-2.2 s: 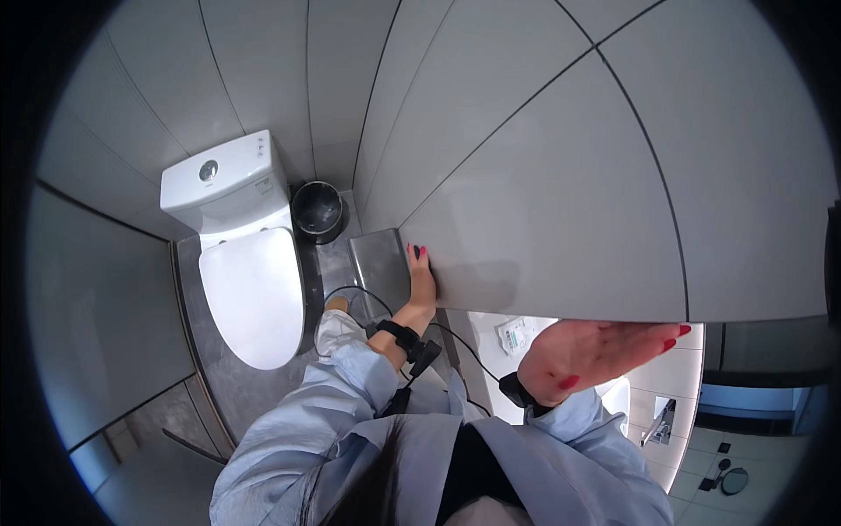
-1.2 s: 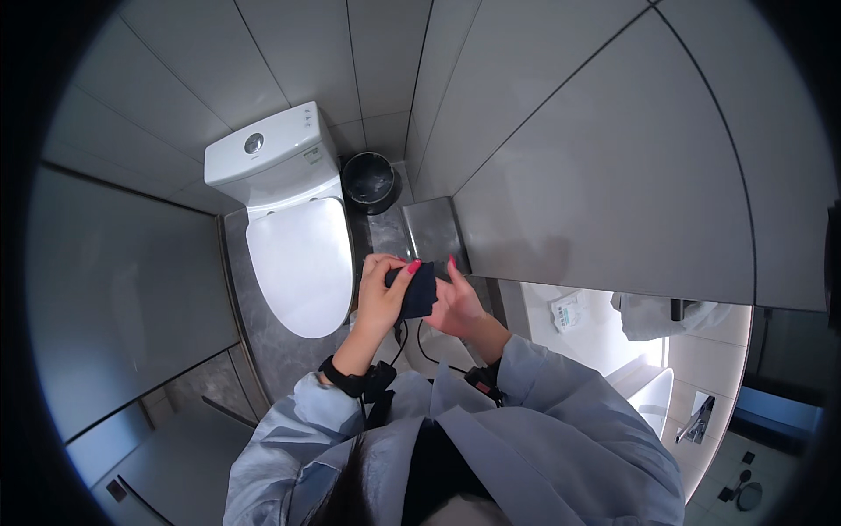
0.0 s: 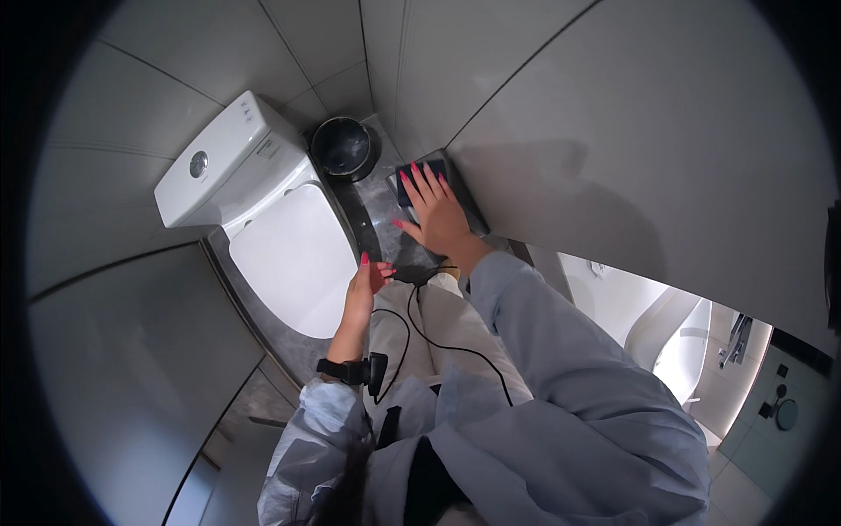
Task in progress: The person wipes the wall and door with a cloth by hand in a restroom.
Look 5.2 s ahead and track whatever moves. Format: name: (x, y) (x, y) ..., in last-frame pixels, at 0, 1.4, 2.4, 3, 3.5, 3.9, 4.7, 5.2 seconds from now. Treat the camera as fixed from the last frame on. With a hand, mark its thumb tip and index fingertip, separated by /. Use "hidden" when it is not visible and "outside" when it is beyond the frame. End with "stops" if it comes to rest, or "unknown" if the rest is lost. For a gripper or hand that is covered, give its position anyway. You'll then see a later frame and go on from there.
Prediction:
dark blue folded cloth: (420, 183) (442, 226) (438, 240) (377, 266) (237, 337) (269, 356) (152, 396) (101, 236)
left hand: (363, 257)/(386, 264) (371, 287)/(390, 290) (353, 289)/(369, 288) (255, 365)/(270, 349) (193, 385)/(204, 384) (228, 454)/(236, 453) (183, 451)/(186, 450) (81, 342)/(85, 341)
right hand: (401, 224)/(407, 177) (431, 267)/(425, 224) (447, 272)/(445, 265) (374, 236)/(358, 246) (250, 288)/(204, 304) (259, 340)/(250, 343) (143, 387)/(144, 389) (97, 223)/(97, 219)

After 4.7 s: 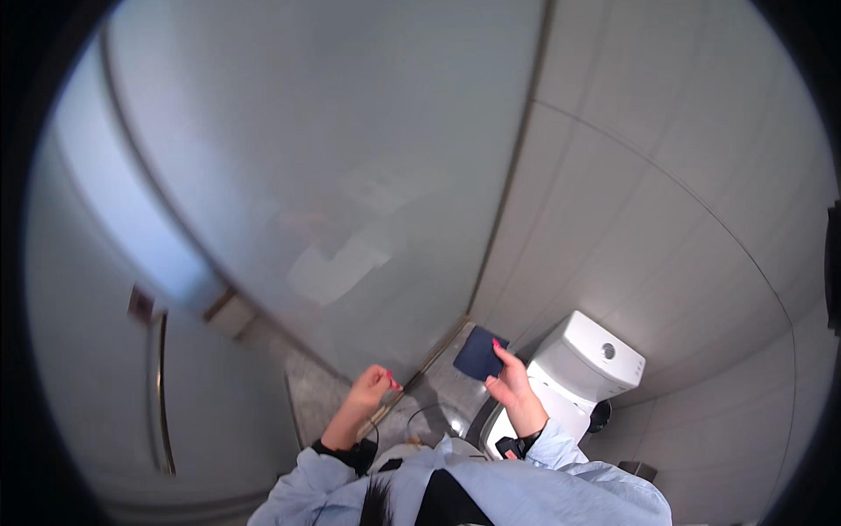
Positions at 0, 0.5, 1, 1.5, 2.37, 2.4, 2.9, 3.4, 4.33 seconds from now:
dark blue folded cloth: (481, 354) (602, 299) (686, 126) (636, 176) (664, 218) (657, 216) (625, 209) (720, 251) (656, 271)
left hand: (388, 374)/(390, 379) (511, 249)/(511, 255) (571, 117)/(571, 107) (602, 141)/(601, 112) (611, 144)/(605, 111) (612, 145)/(605, 111) (609, 144)/(602, 109) (611, 143)/(602, 108) (615, 144)/(609, 110)
right hand: (497, 347)/(486, 344) (615, 299)/(612, 293) (681, 145)/(686, 113) (602, 181)/(628, 161) (629, 204)/(664, 206) (626, 204)/(661, 206) (590, 205)/(619, 190) (708, 242)/(732, 255) (631, 263)/(657, 261)

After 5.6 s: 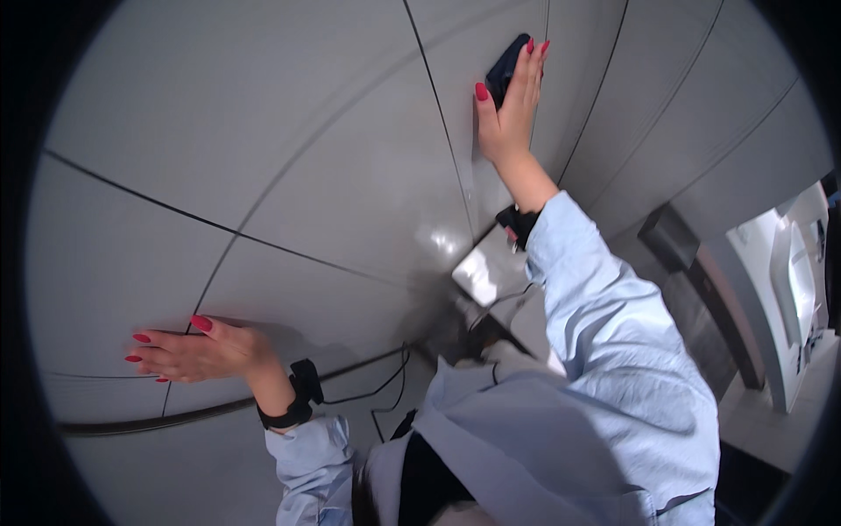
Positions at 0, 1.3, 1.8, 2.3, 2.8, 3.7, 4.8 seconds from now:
dark blue folded cloth: (509, 71) (290, 89) (152, 277) outside hidden (101, 467) (160, 394)
left hand: (201, 317)/(137, 329) (213, 315)/(157, 317) (193, 374)/(150, 385) (157, 377)/(126, 393) (151, 386)/(115, 410) (136, 396)/(93, 434) (175, 359)/(110, 331)
right hand: (473, 92)/(529, 47) (225, 147)/(314, 26) (194, 335)/(125, 294) (429, 2)/outside unknown

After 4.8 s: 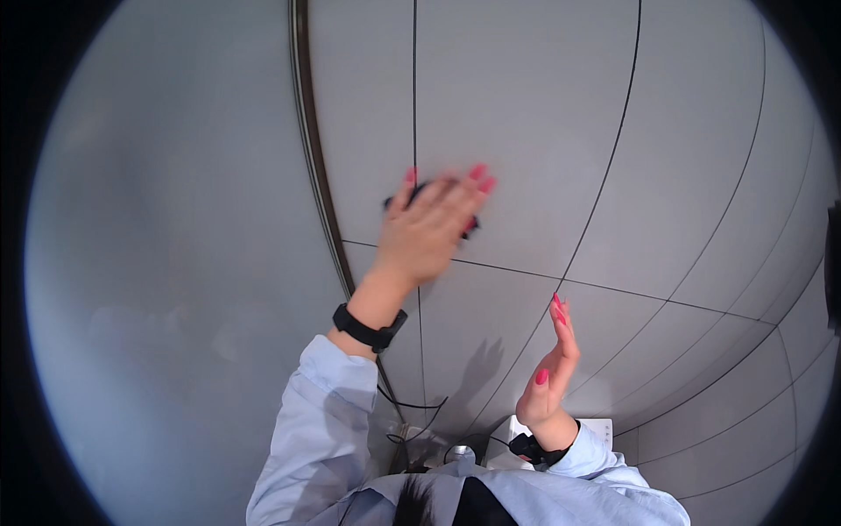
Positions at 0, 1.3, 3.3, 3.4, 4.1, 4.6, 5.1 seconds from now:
dark blue folded cloth: (431, 210) (362, 128) (373, 55) (381, 64) (534, 62) (427, 34) (593, 116)
left hand: (453, 219)/(470, 178) (397, 130)/(345, 81) (406, 50)/(361, 23) (407, 57)/(359, 34) (575, 83)/(568, 23) (466, 28)/outside (640, 147)/(651, 88)

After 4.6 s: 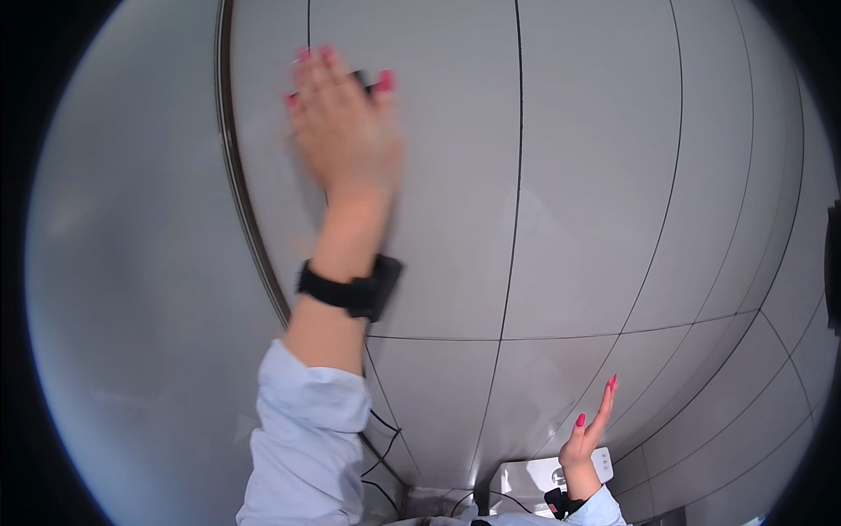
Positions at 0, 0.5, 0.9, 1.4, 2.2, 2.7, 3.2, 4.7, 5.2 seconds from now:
dark blue folded cloth: (342, 96) (532, 159) (326, 101) (547, 186) (369, 243) (516, 281) (440, 101) (438, 362) (289, 382)
left hand: (383, 83)/(326, 50) (588, 182)/(592, 113) (352, 100)/(321, 54) (596, 199)/(572, 139) (411, 232)/(342, 196) (570, 306)/(572, 245) (504, 121)/(449, 27) (482, 388)/(474, 338) (317, 376)/(257, 357)

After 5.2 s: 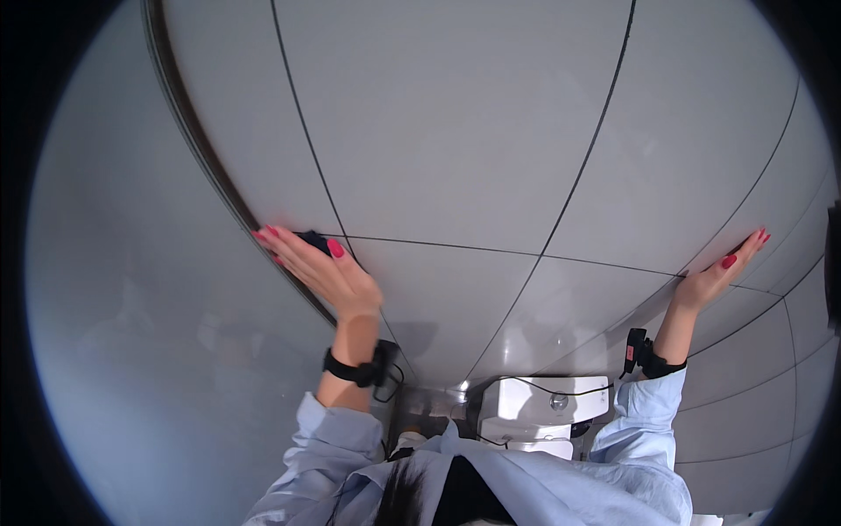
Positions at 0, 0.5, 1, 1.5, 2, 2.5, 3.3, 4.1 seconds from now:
dark blue folded cloth: (307, 246) (547, 271) (285, 239) (342, 278) (497, 303) (320, 257) (570, 167) (512, 190)
left hand: (339, 239)/(275, 220) (585, 302)/(606, 259) (324, 241)/(247, 202) (368, 272)/(308, 260) (530, 324)/(527, 288) (345, 254)/(285, 229) (577, 266)/(571, 107) (345, 328)/(345, 301)

